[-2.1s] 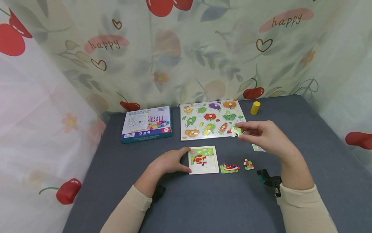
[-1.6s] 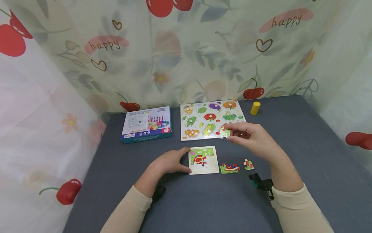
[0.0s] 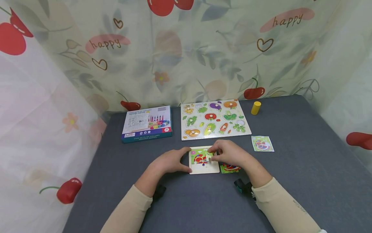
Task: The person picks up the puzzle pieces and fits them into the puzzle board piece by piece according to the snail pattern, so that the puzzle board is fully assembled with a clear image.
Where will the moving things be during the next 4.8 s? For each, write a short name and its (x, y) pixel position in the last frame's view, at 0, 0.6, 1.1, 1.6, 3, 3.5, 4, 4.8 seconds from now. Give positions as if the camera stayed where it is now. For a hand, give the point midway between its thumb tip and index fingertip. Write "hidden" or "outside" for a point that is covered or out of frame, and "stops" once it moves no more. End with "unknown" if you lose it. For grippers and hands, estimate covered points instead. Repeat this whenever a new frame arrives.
right hand: (208, 154) (210, 156) (210, 161) (209, 159) (233, 155) (232, 166) (224, 167) (224, 166)

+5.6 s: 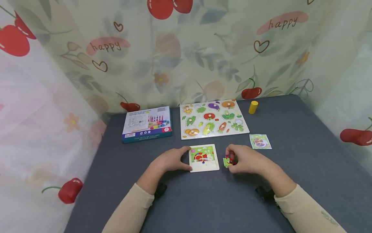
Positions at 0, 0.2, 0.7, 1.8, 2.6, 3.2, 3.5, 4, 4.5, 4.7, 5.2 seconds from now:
green corner puzzle piece: (227, 162) (229, 158) (229, 148) (203, 149) (199, 157) (197, 162) (196, 163) stops
right hand: (227, 161) (229, 157) (228, 148) (204, 148) (194, 157) (195, 162) (195, 163) (195, 164) (196, 166) (195, 164) (197, 157)

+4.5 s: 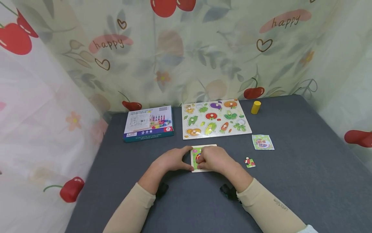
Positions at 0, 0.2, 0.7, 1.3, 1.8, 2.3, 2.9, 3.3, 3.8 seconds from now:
right hand: (197, 165) (197, 164) (198, 156) (203, 150) (215, 145) (229, 148) (237, 159) (236, 163) (235, 166)

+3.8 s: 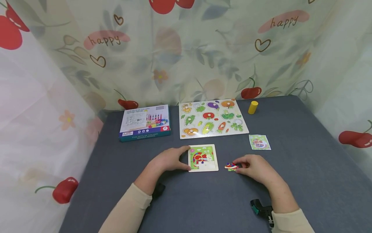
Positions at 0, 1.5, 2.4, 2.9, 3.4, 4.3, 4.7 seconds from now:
red and purple snail shell puzzle piece: (231, 167) (234, 145) (211, 148) (203, 156) (201, 161) (202, 165) (201, 165)
right hand: (232, 165) (236, 146) (214, 148) (206, 155) (204, 161) stops

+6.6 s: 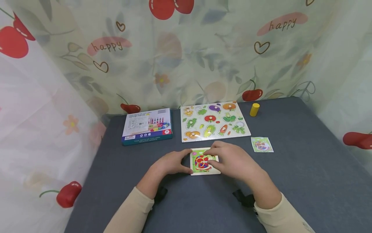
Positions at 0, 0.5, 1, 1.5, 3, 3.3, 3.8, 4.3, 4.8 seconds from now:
green and red puzzle piece: (249, 166) (249, 166) (249, 166) (249, 166) (248, 163) (248, 163) (251, 161) (253, 155) (252, 144)
right hand: (207, 159) (217, 153) (233, 150) (243, 154) (246, 162) (247, 162) (249, 161) (253, 155) (252, 145)

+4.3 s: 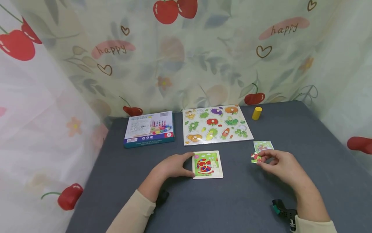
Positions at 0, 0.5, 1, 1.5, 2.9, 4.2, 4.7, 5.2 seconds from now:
green and red puzzle piece: (256, 158) (255, 147) (250, 142) (234, 148) (216, 168) (217, 169) (216, 170) hidden
right hand: (255, 158) (255, 148) (250, 144) (234, 149) (216, 167) stops

